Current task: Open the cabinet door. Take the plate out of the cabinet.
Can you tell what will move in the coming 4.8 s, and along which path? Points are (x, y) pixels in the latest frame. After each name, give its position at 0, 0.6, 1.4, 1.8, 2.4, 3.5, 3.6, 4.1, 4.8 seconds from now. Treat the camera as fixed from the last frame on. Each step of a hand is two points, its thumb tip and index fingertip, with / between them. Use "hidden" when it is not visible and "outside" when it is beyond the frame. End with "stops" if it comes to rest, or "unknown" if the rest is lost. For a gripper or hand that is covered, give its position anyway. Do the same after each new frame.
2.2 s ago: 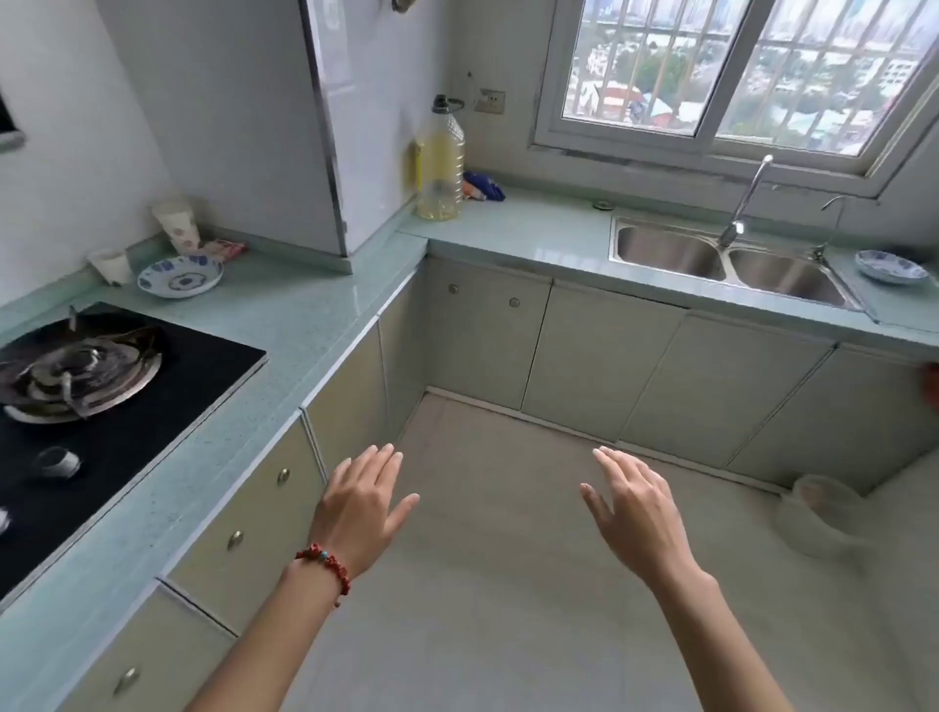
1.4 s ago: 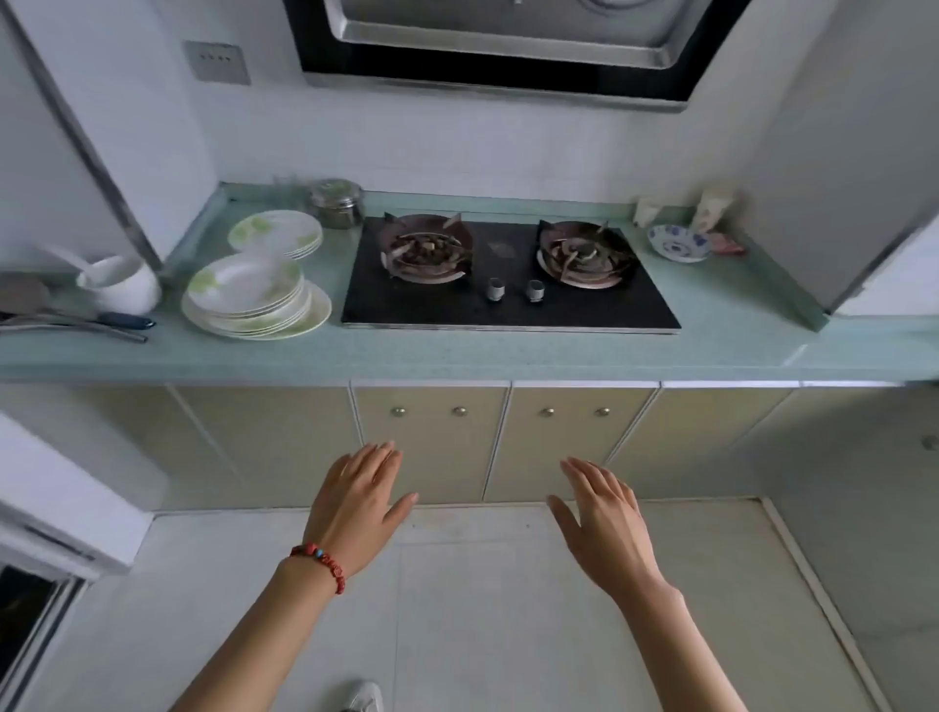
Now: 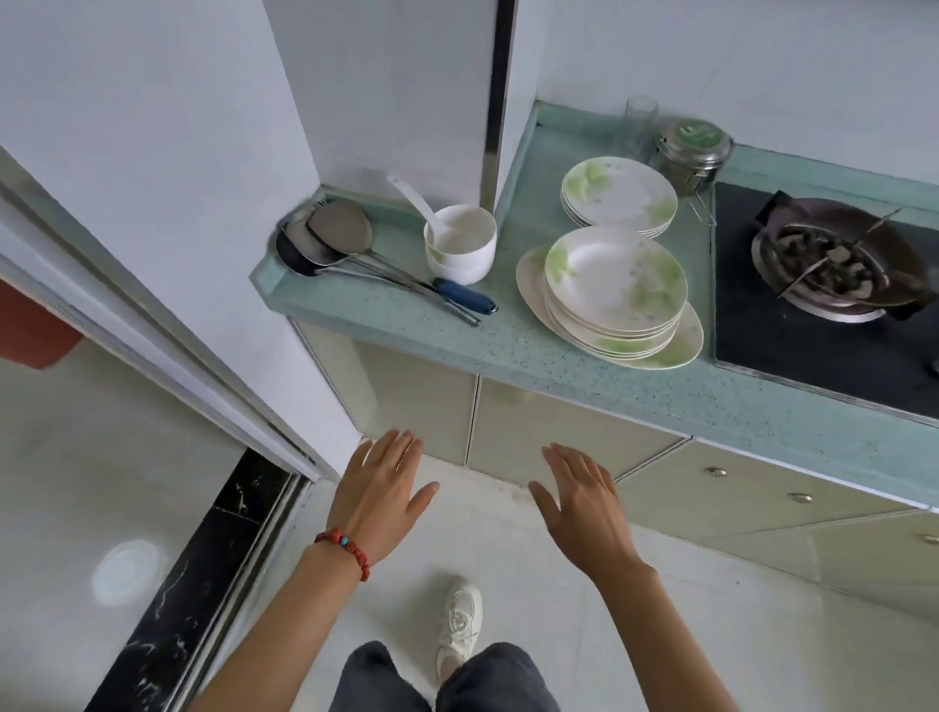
olive cabinet door: (408, 399) (408, 399) (403, 391) (348, 401) (323, 429) (268, 432) stops
olive cabinet door: (550, 437) (550, 437) (589, 450) (597, 488) (611, 512) (674, 550) stops
left hand: (430, 487)/(409, 455) (452, 411)/(442, 391) (453, 392)/(447, 382) (409, 443)/(400, 444) (303, 495)/(300, 499) (325, 584)/(329, 532) (350, 576)/(348, 530) (433, 514)/(423, 481) (489, 430)/(481, 411)
right hand: (535, 480)/(546, 446) (500, 412)/(508, 401) (487, 402)/(496, 406) (494, 469)/(499, 490) (537, 565)/(541, 572) (479, 626)/(512, 606) (486, 613)/(516, 592) (536, 545)/(554, 527) (550, 448)/(563, 435)

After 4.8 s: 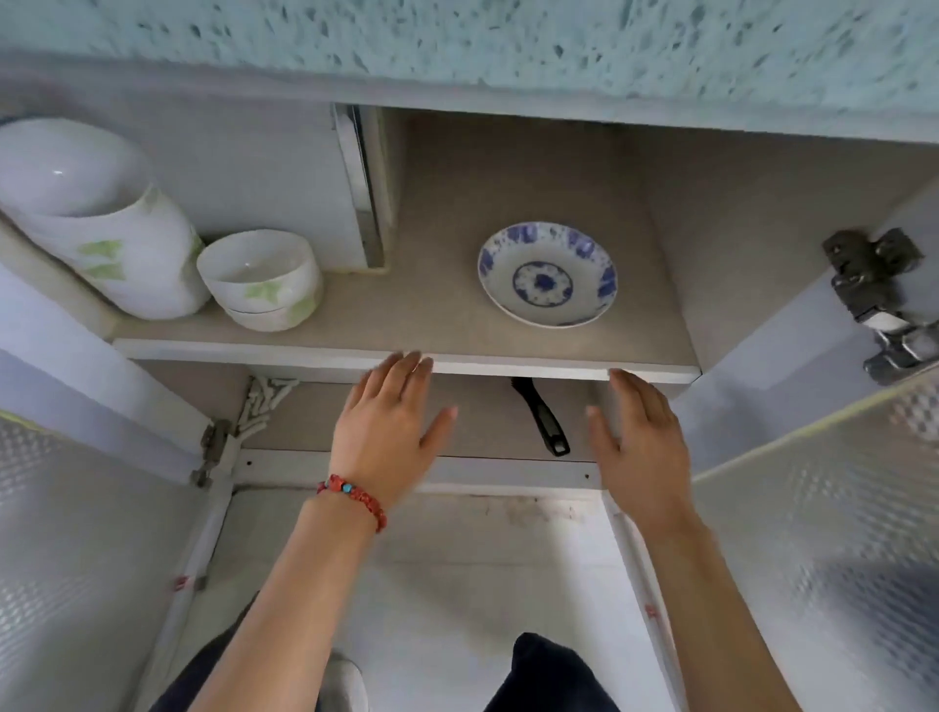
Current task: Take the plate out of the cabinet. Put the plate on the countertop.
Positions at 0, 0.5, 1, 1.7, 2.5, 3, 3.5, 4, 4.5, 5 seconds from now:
blue and white floral plate: (546, 275) (546, 275) (543, 284) (530, 304) (675, 419) hidden hidden hidden hidden hidden
left hand: (449, 404)/(421, 367) (475, 298)/(459, 281) (483, 282)/(494, 285) (462, 313)/(471, 291) (442, 470)/(427, 396) unknown
right hand: (593, 409)/(612, 374) (617, 292)/(636, 271) (607, 287)/(605, 291) (610, 321)/(602, 307) (802, 521)/(789, 458) unknown

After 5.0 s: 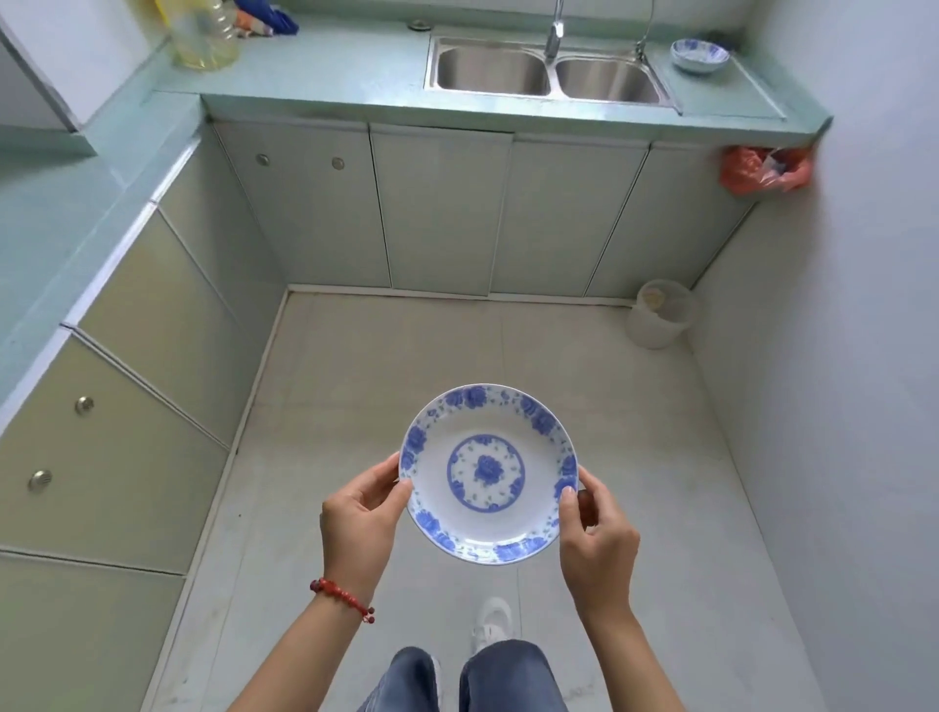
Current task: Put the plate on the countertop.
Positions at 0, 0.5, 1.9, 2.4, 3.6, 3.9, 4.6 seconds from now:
blue and white floral plate: (487, 473) (519, 292) (305, 166) (195, 174) outside outside outside
left hand: (409, 479)/(402, 452) (462, 305)/(454, 286) (293, 202)/(274, 183) (182, 213)/(159, 199) outside outside outside
right hand: (565, 488)/(564, 464) (577, 294)/(574, 277) (328, 146)/(315, 138) (220, 152)/(203, 142) (17, 148)/(1, 145) (9, 166)/outside outside

